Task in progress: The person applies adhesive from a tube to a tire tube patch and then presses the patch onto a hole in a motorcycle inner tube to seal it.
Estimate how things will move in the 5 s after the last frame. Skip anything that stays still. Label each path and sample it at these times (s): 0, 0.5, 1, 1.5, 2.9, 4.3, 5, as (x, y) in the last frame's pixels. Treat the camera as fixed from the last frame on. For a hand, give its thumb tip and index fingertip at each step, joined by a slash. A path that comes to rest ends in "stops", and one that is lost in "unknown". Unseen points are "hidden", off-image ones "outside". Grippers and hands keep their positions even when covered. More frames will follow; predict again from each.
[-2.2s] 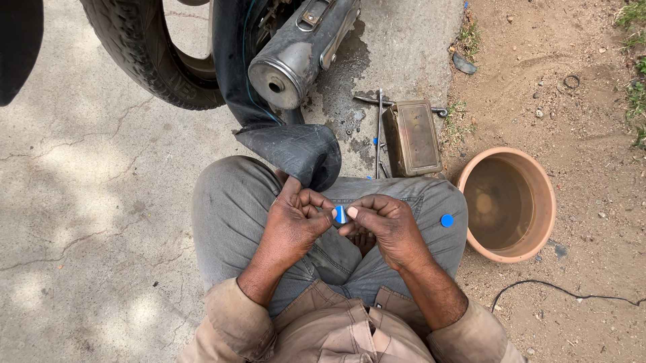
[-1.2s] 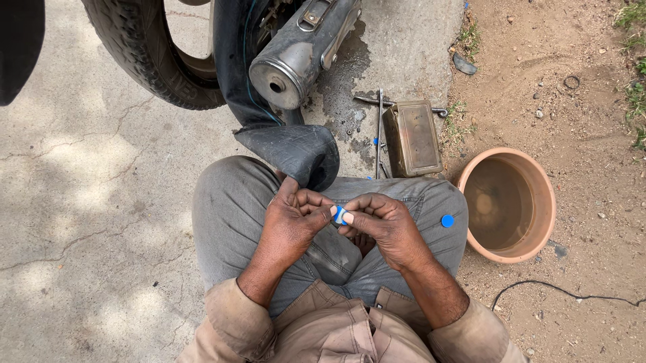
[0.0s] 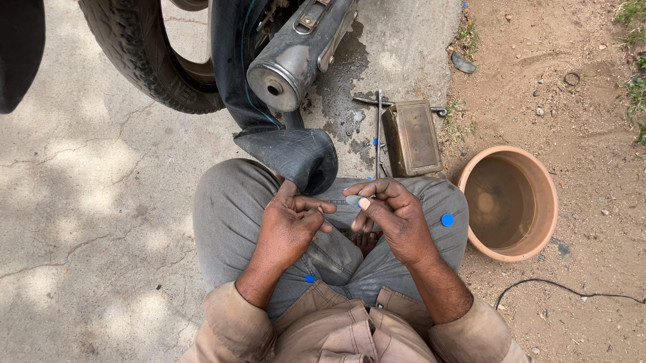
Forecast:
black rubber inner tube: (293, 153) (290, 159) (279, 163) (278, 160) (290, 158) (295, 152) (300, 152)
round black patch with blue backing: (354, 201) (354, 176) (326, 134) (325, 124) (319, 202) (314, 193) (319, 191)
left hand: (318, 208)/(306, 201) (262, 164)/(280, 176) (256, 168)/(280, 158) (253, 173)/(283, 164) (264, 185)/(290, 191) (269, 169)/(288, 195) (276, 174)/(300, 190)
right hand: (367, 201)/(364, 196) (368, 184)/(363, 173) (330, 141)/(335, 136) (328, 133)/(334, 128) (332, 208)/(332, 205) (325, 204)/(331, 200) (333, 200)/(340, 197)

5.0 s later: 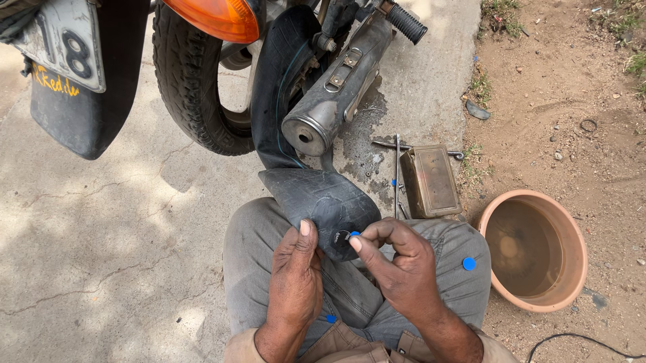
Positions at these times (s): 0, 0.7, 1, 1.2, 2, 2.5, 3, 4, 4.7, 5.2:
black rubber inner tube: (321, 203) (307, 204) (303, 203) (313, 196) stops
round black patch with blue backing: (341, 238) (349, 226) (352, 221) stops
round black patch with blue backing: (469, 263) (469, 263) (469, 263) (477, 234) (414, 244) (399, 248) (392, 250) (373, 250) (384, 249) (372, 249)
left hand: (301, 225)/(324, 239) (324, 230)/(323, 221) (315, 232)/(308, 224) (335, 241)/(316, 227) (371, 264)/(358, 230) (368, 263)/(354, 237) (365, 266)/(347, 246) (347, 266)/(335, 246) (356, 260)/(345, 245) (355, 255)/(336, 241)
right hand: (356, 246)/(362, 243) (499, 218)/(505, 200) (469, 236)/(472, 220) (455, 247)/(461, 234) (395, 255)/(383, 242) (388, 255)/(379, 246) (385, 257)/(376, 248) (439, 230)/(430, 218) (384, 256)/(375, 251) (378, 258)/(370, 237)

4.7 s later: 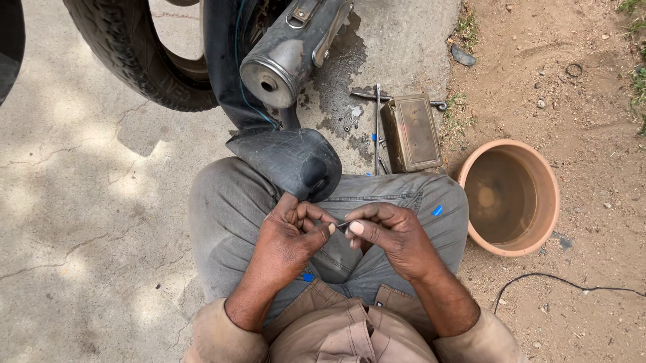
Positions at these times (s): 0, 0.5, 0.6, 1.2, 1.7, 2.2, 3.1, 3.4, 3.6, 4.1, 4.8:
black rubber inner tube: (287, 158) (287, 158) (287, 158) (287, 158) (287, 158) (287, 158) (285, 168) (290, 173) stops
round black patch with blue backing: (318, 187) (318, 187) (318, 187) (318, 187) (318, 187) (318, 187) (304, 198) (315, 210) (320, 212) (318, 219) (319, 220)
round black patch with blue backing: (342, 225) (336, 225) (336, 227) (331, 221) (334, 219) (335, 221) (352, 172) (332, 184) (324, 192) (315, 201) (315, 199)
left hand: (329, 228)/(318, 212) (327, 224)/(309, 208) (326, 224)/(310, 204) (324, 219)/(309, 214) (324, 219)/(312, 209) (327, 223)/(318, 207) (287, 194)/(297, 196) (276, 188)/(299, 199) (279, 192)/(303, 200) (287, 197)/(305, 208) (286, 195)/(308, 205)
right hand: (359, 226)/(351, 221) (352, 228)/(346, 206) (354, 225)/(347, 210) (345, 223)/(335, 216) (348, 221)/(345, 213) (344, 221)/(342, 215) (363, 186)/(362, 170) (345, 192)/(344, 185) (337, 198)/(335, 194) (326, 207)/(326, 204) (322, 208)/(326, 205)

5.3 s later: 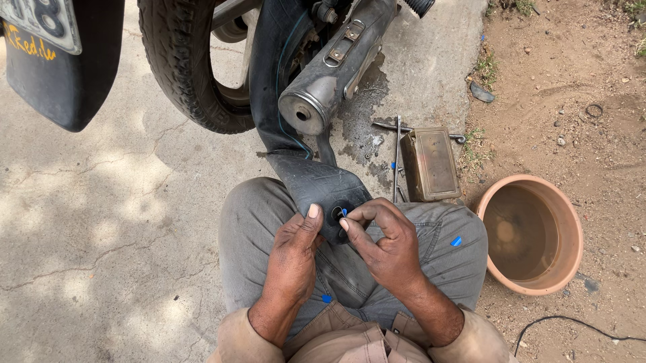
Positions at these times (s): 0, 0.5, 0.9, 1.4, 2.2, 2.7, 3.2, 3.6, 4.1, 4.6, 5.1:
black rubber inner tube: (318, 188) (310, 187) (299, 183) (301, 112) (321, 105) (324, 110) (333, 103) (327, 100) (324, 96) (321, 98) (318, 94)
round black patch with blue backing: (343, 234) (338, 229) (314, 223) (324, 148) (336, 116) (338, 112) (335, 96) stops
round black patch with blue backing: (338, 215) (329, 211) (304, 200) hidden hidden hidden (326, 72) stops
long metal tire lever with looped end: (397, 159) (397, 159) (397, 159) (397, 159) (414, 151) (421, 145) (553, 141) (570, 84) (537, 83) (533, 91) (490, 98)
left hand: (312, 209)/(330, 223) (303, 207)/(327, 212) (310, 199)/(308, 190) (315, 113)/(306, 114) (328, 90)/(304, 80) (324, 82)/(299, 86) (346, 120)/(335, 95) (343, 123)/(331, 90) (343, 123)/(329, 87) (340, 127)/(328, 89) (341, 130)/(328, 90)
right hand: (343, 224)/(351, 220) (369, 210)/(370, 211) (360, 202)/(377, 162) (332, 128)/(331, 132) (410, 170)/(413, 171) (409, 161)/(414, 165) (463, 118)/(441, 114) (419, 88)/(408, 71) (427, 90)/(415, 73) (406, 101)/(395, 87) (392, 108)/(382, 97)

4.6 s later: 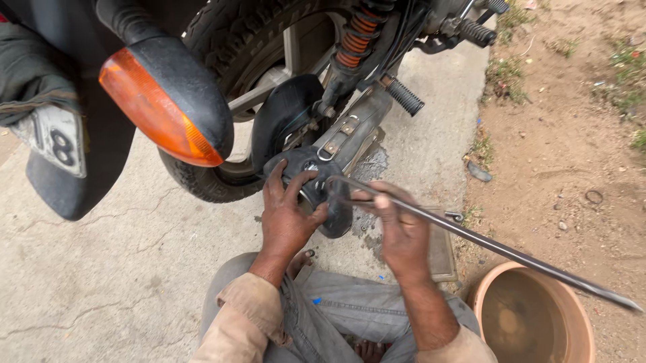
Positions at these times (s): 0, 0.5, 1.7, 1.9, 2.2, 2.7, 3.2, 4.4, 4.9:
long metal tire lever with looped end: (482, 241) (447, 234) (474, 255) (461, 245) (476, 252) (459, 241) (444, 232) (478, 247) (475, 251)
right hand: (385, 197)/(376, 183) (373, 200)/(365, 187) (408, 205)/(401, 189) (392, 205)/(384, 190) (398, 202)/(390, 186) (378, 196)/(372, 182) (368, 191)/(364, 178) (400, 189)/(396, 171) (390, 198)/(384, 184)

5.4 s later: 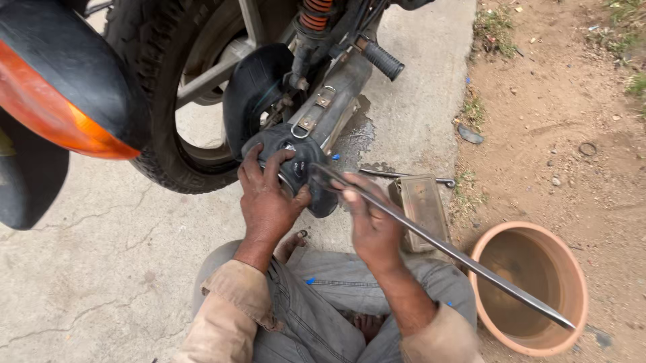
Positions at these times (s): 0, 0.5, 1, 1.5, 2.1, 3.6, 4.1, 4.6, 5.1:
black rubber inner tube: (293, 156) (296, 152) (293, 154) (288, 152) (285, 156) (278, 151) (284, 154) stops
long metal tire lever with looped end: (441, 245) (434, 197) (430, 199) (453, 224) (420, 150) (467, 161) (446, 144) (426, 169) (427, 201)
left hand: (311, 189)/(295, 150) (309, 192)/(295, 152) (309, 190)/(275, 137) (307, 189)/(276, 143) (304, 185)/(287, 196) (292, 172)/(271, 141) (296, 177)/(274, 145) stops
right hand: (358, 190)/(355, 172) (357, 162)/(352, 147) (354, 154)/(346, 142) (353, 163)/(343, 151) (324, 133)/(317, 128) (347, 134)/(338, 121) (333, 134)/(325, 124) (339, 151)/(330, 139) (340, 160)/(334, 144)

